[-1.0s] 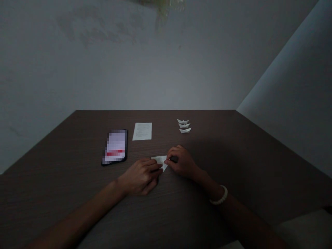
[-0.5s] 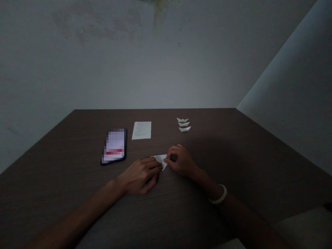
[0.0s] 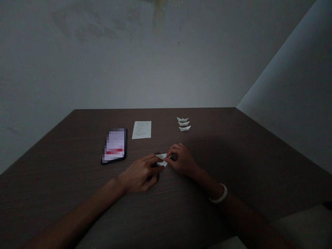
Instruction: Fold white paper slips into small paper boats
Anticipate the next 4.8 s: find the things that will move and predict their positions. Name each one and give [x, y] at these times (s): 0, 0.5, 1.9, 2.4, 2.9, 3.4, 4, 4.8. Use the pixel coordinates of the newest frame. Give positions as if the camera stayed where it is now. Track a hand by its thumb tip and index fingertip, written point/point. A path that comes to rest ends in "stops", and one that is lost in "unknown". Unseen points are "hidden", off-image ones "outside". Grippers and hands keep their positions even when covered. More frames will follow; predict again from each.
left hand: [157, 174]/[166, 171] [156, 175]/[166, 170] [155, 177]/[166, 171] [155, 177]/[165, 171] [155, 177]/[165, 172] [155, 173]/[165, 172] [155, 173]/[164, 171] [159, 163]/[161, 161]
right hand: [165, 159]/[168, 157] [166, 161]/[168, 163] [166, 166]/[168, 163] [170, 160]/[170, 161] [172, 156]/[173, 157] [165, 166]/[168, 159] [173, 154]/[172, 155] [165, 167]/[166, 165]

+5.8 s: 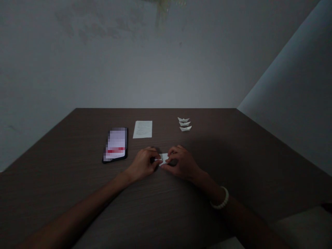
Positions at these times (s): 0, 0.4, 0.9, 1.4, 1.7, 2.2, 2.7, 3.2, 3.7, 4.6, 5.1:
right hand: [163, 167]/[167, 164] [163, 167]/[166, 165] [165, 167]/[166, 165] [167, 168]/[166, 168] [167, 172]/[164, 173] [168, 172]/[160, 170] [168, 171]/[160, 170] [168, 172]/[164, 175] stops

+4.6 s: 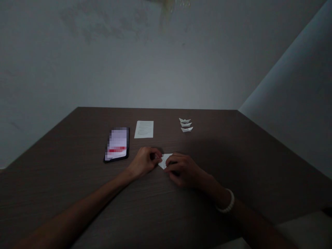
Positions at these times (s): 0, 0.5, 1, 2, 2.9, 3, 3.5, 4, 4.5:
left hand: [161, 159]/[162, 159] [161, 158]/[162, 158] [161, 158]/[162, 159] [161, 159]/[162, 159] [160, 157]/[160, 158] [159, 158]/[160, 158] [159, 161]/[161, 157] [154, 155]/[157, 157] [159, 159]/[160, 155]
right hand: [170, 173]/[166, 175] [171, 173]/[165, 174] [171, 173]/[165, 173] [170, 176]/[160, 169] [170, 175]/[160, 171] [170, 175]/[160, 170] [171, 175]/[161, 170] [171, 175]/[161, 171] [171, 162]/[168, 155]

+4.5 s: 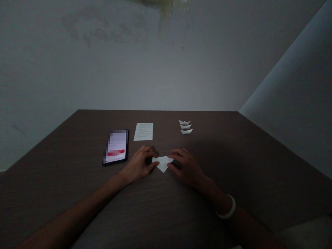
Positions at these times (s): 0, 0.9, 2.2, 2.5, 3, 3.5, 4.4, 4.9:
right hand: [169, 165]/[167, 158] [167, 165]/[165, 156] [167, 165]/[165, 157] [167, 166]/[164, 157] [167, 166]/[166, 157] [167, 166]/[167, 159] [171, 162]/[169, 158] [173, 159]/[169, 156]

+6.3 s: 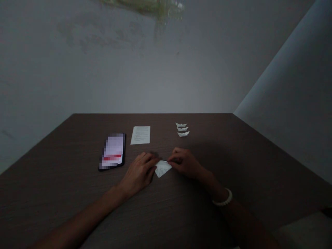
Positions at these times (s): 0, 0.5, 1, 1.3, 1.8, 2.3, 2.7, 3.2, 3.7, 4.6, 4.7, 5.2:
left hand: [155, 167]/[161, 162] [155, 166]/[161, 162] [158, 167]/[161, 164] [157, 167]/[162, 169] [156, 172]/[159, 172] [158, 171]/[163, 169] [157, 171]/[163, 169] [158, 171]/[163, 170] [158, 171]/[163, 170] stops
right hand: [170, 163]/[167, 163] [167, 169]/[167, 165] [166, 165]/[165, 165] [167, 166]/[161, 167] [167, 172]/[162, 170] [167, 166]/[163, 165] [167, 167]/[167, 167] [165, 163]/[169, 165] [169, 161]/[170, 161] [165, 163]/[168, 159] [165, 162]/[168, 159] [173, 159]/[170, 159]

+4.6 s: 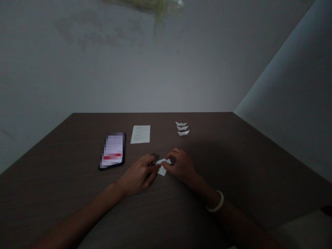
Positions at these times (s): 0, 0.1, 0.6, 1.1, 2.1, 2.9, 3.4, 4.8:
white folded paper slip: [162, 166] [162, 165] [162, 166] [159, 167] [158, 168] [158, 167] [157, 167] [154, 166]
left hand: [157, 171]/[162, 171] [157, 171]/[161, 171] [155, 171]/[160, 170] [153, 168]/[159, 167] [153, 167]/[157, 163] [152, 167]/[156, 161] [153, 168]/[156, 160] [145, 159]/[153, 160]
right hand: [164, 162]/[167, 159] [164, 162]/[167, 159] [172, 159]/[169, 159] [164, 169]/[163, 168] [165, 169]/[158, 166] [165, 170]/[154, 164] [166, 171]/[161, 169] [161, 175]/[158, 170]

